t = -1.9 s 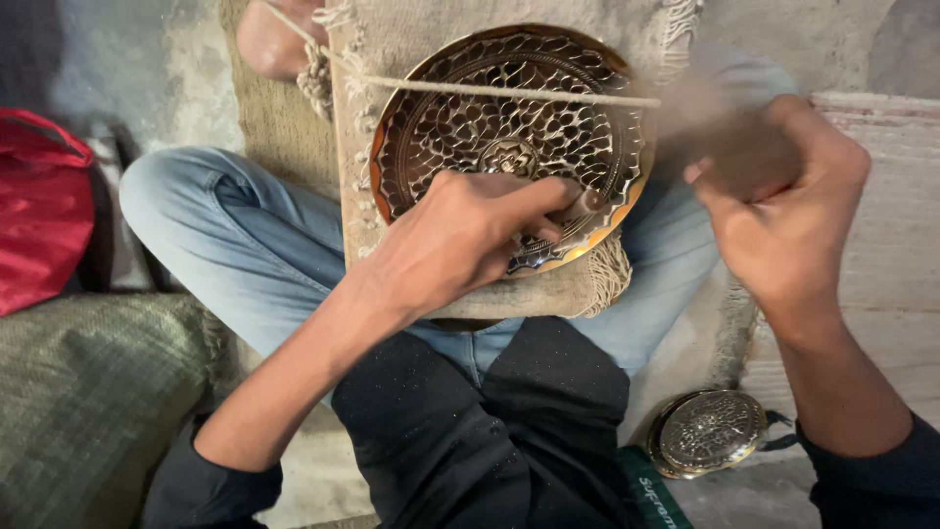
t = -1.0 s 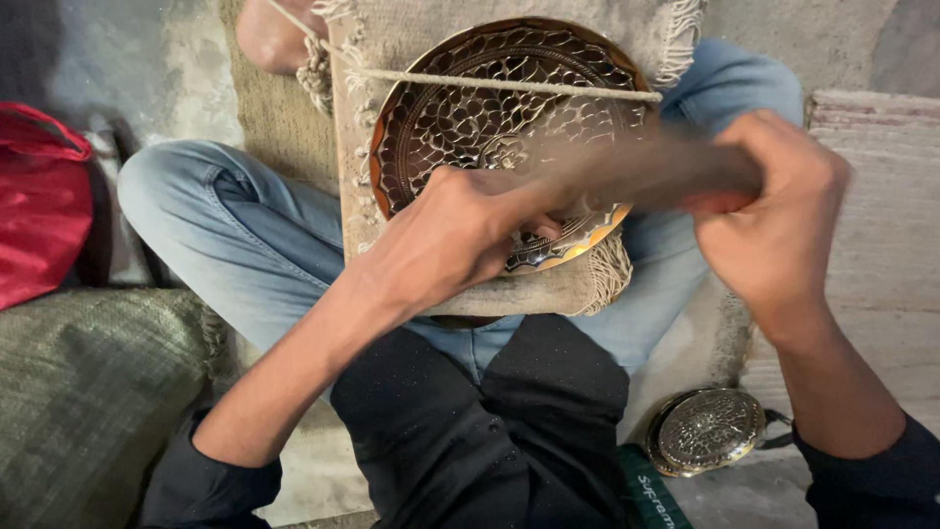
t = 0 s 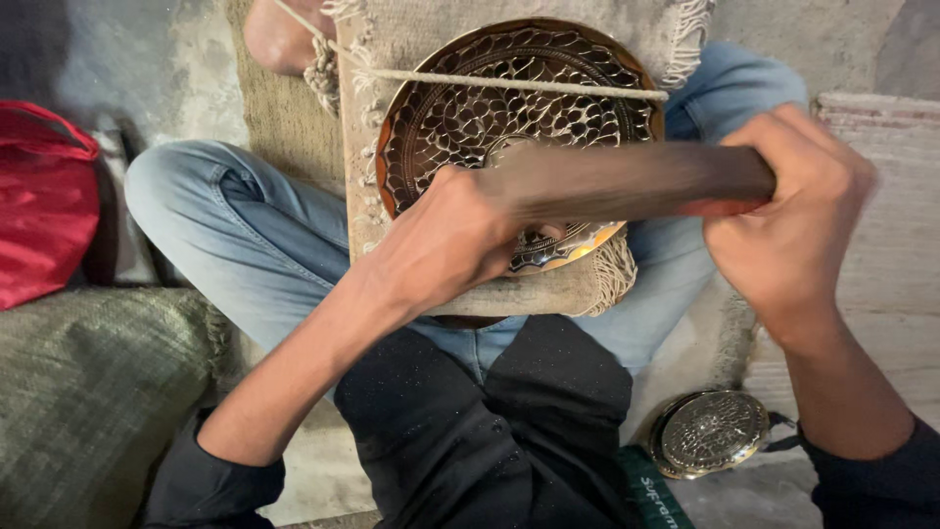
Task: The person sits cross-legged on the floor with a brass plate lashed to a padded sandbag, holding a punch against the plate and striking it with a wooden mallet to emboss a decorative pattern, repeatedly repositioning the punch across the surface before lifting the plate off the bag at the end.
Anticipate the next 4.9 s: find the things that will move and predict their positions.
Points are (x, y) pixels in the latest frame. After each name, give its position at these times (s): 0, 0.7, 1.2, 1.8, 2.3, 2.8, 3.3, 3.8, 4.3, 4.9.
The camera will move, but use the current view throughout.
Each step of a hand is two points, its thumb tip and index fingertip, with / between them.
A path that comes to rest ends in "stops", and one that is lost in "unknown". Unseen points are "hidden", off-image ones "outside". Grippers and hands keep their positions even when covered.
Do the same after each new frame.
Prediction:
wooden mallet stick: (632, 179) (731, 135) (652, 172) (655, 168) (857, 148) (624, 185) (723, 156) (858, 148) (857, 150) (604, 171)
right hand: (712, 178)/(730, 174) (700, 184)/(733, 191) (717, 169)/(739, 166) (716, 178)/(735, 167) (719, 177)/(761, 174) (712, 163)/(727, 163) (731, 161)/(743, 161) (714, 176)/(725, 162) (706, 168)/(744, 163) (703, 175)/(716, 167)

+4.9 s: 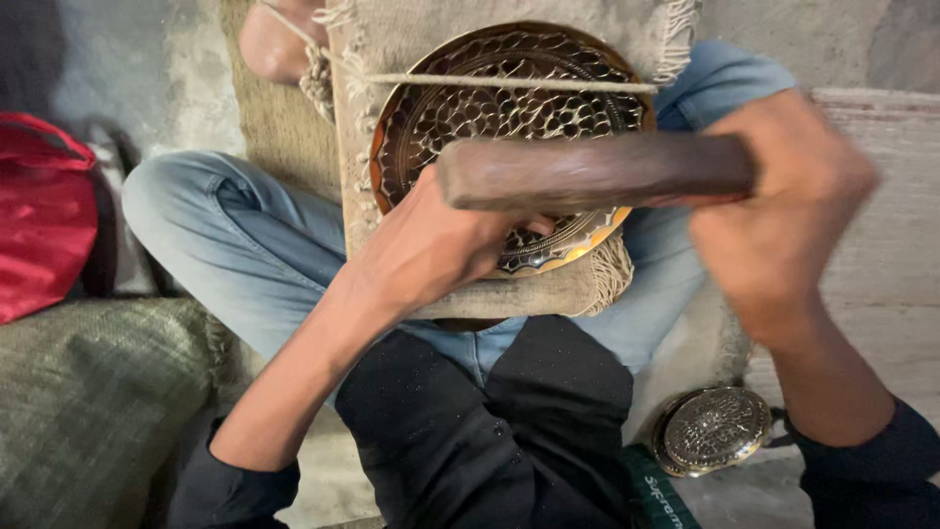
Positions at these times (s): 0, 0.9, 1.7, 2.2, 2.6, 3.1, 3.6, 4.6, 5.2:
wooden mallet stick: (599, 170) (851, 144) (620, 169) (667, 160) (621, 168) (727, 148) (758, 151) (641, 151) (757, 128)
metal punch: (585, 200) (584, 201) hidden hidden hidden (575, 200) (575, 201) (553, 206) (572, 198)
left hand: (491, 232)/(550, 203) (498, 235)/(557, 191) (489, 227)/(546, 202) (490, 228)/(547, 195) (488, 233)/(551, 194) (488, 228)/(546, 199) (493, 221)/(545, 192) (509, 220)/(559, 194) (490, 228)/(548, 190)
right hand: (698, 172)/(710, 164) (747, 164)/(747, 151) (703, 164)/(725, 163) (735, 166)/(740, 156) (688, 155)/(719, 164) (708, 157)/(729, 157) (721, 167)/(731, 167) (706, 173)/(723, 142) (729, 213)/(810, 170)

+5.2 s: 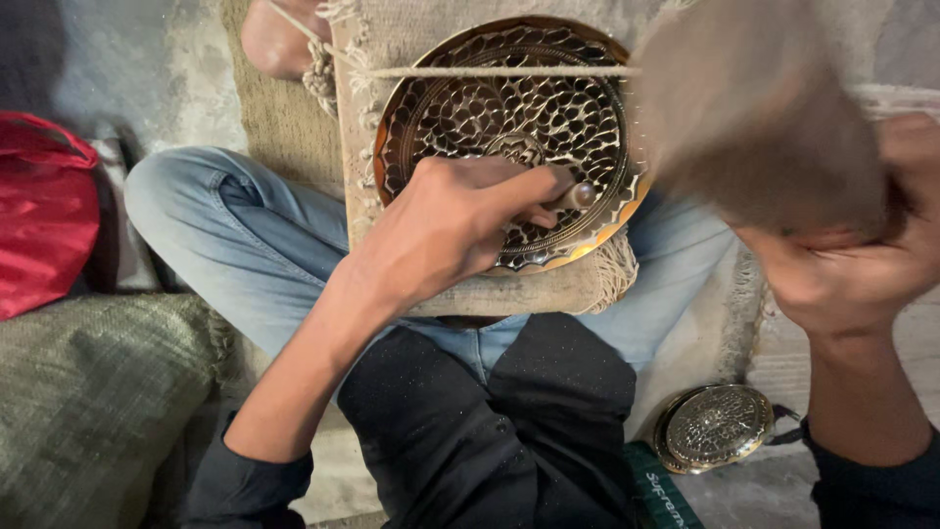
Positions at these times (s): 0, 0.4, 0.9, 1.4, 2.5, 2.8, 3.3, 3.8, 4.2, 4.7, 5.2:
wooden mallet stick: (764, 125) (603, 172) (616, 164) (767, 141) (728, 156) (868, 176) (715, 170) (607, 177) (812, 165) (635, 176) (651, 174)
left hand: (493, 226)/(551, 187) (494, 215)/(550, 187) (492, 224)/(545, 187) (495, 217)/(555, 188) (498, 210)/(559, 175) (496, 206)/(555, 171) (493, 204)/(556, 177) (492, 214)/(556, 183) (495, 210)/(557, 169) (490, 220)/(549, 187) (496, 219)/(557, 182)
right hand: (734, 211)/(817, 168) (730, 202)/(723, 170) (725, 186)/(738, 176) (722, 185)/(759, 178) (736, 176)/(766, 176) (734, 185)/(770, 190) (730, 182)/(745, 177) (726, 194)/(739, 184) (724, 188)/(758, 197) (732, 191)/(745, 196) (728, 219)/(750, 217)

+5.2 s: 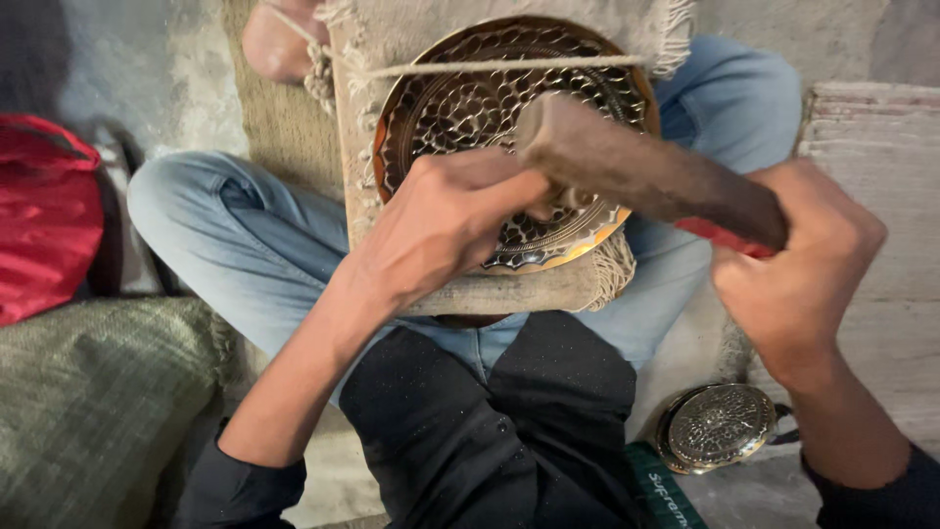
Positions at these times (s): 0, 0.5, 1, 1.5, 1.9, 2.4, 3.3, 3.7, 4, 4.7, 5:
wooden mallet stick: (649, 173) (841, 304) (872, 213) (886, 199) (866, 188) (856, 252) (773, 163) (875, 160) (710, 166) (761, 166) (848, 178)
metal punch: (570, 195) (504, 152) (588, 193) (597, 189) (599, 189) (596, 161) (602, 182) stops
left hand: (495, 219)/(554, 182) (506, 183)/(510, 142) (506, 216)/(567, 179) (519, 215)/(579, 173) (516, 214)/(575, 168) (517, 206)/(590, 145) (523, 203)/(577, 163) (523, 201)/(576, 161) (520, 211)/(577, 166) (522, 206)/(569, 172) (513, 216)/(567, 169)
right hand: (726, 218)/(748, 215) (740, 280)/(778, 247) (764, 230)/(826, 186) (808, 174)/(858, 160) (757, 182)/(802, 120) (761, 238)/(850, 208) (759, 180)/(822, 124) (758, 172)/(832, 131) (779, 192)/(798, 159) (776, 190)/(817, 144) (784, 187)/(821, 154)

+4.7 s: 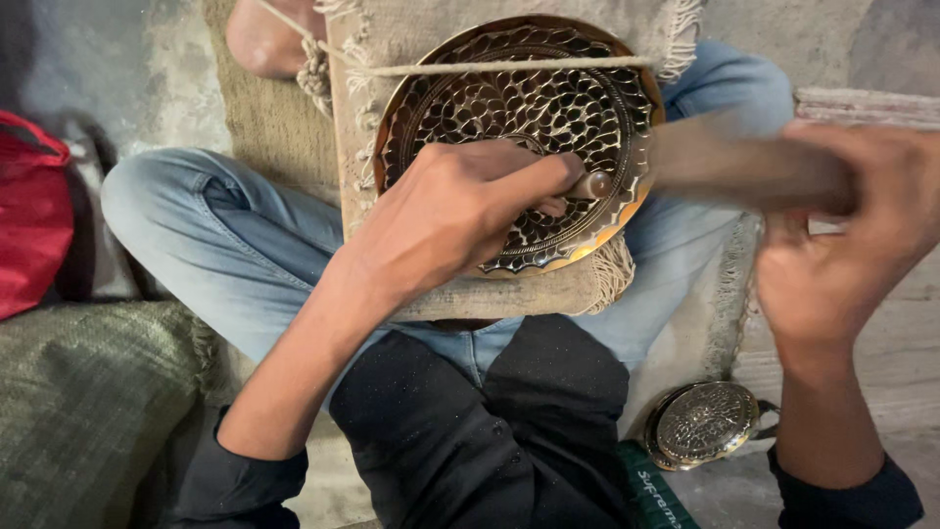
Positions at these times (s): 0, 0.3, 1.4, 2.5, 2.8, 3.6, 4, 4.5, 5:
wooden mallet stick: (749, 169) (832, 181) (845, 179) (817, 167) (870, 182) (871, 184) (838, 186) (782, 183) hidden
metal punch: (589, 185) (589, 184) (587, 183) (596, 178) (597, 179) (595, 173) (591, 178) (36, 122) (167, 167)
left hand: (515, 207)/(563, 173) (506, 217)/(562, 170) (503, 209)/(562, 166) (513, 196)/(572, 157) (513, 196)/(569, 159) (509, 197)/(564, 158) (504, 196)/(565, 159) (52, 108)/(2, 89) (134, 92)/(130, 56)
right hand: (763, 192)/(805, 148) (770, 189)/(808, 157) (775, 188)/(812, 158) (799, 191)/(825, 158) (780, 182)/(820, 149) (796, 196)/(836, 163) (779, 218)/(802, 182) (732, 191)/(770, 165) (674, 241)/(688, 226)

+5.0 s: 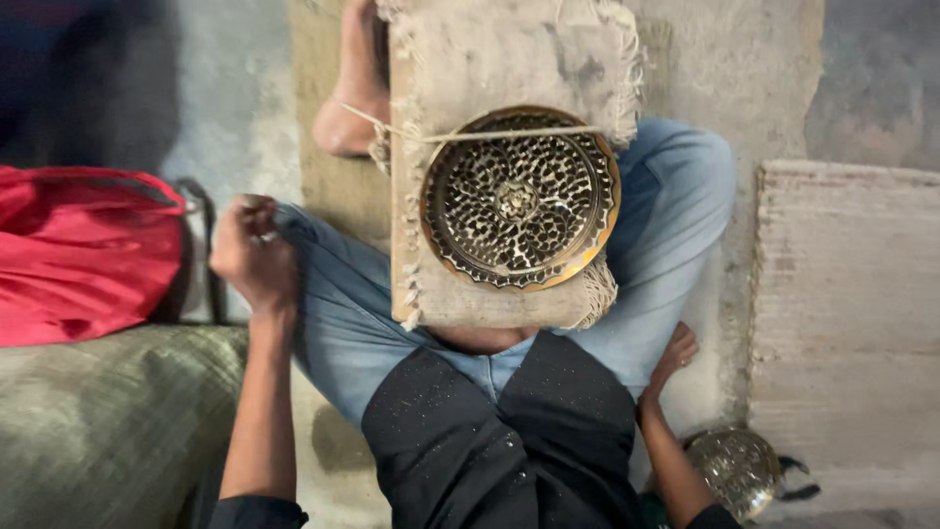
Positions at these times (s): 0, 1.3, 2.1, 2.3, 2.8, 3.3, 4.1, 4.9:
metal punch: (258, 220) (267, 151) (257, 188) (256, 211) (277, 221) (320, 221) (352, 199) (268, 234)
left hand: (245, 167)/(250, 142) (269, 109)/(265, 58) (259, 159)/(255, 122) (251, 172)/(242, 140) (270, 180)/(264, 158) (352, 177)/(346, 171) (379, 157)/(369, 145) (295, 217)/(276, 211)
right hand: (680, 298)/(691, 284) (655, 298)/(675, 268) (658, 290)/(678, 274) (658, 290)/(676, 278) (659, 279)/(677, 281) (729, 183)/(724, 179) (604, 113)/(566, 89) (714, 270)/(725, 248)

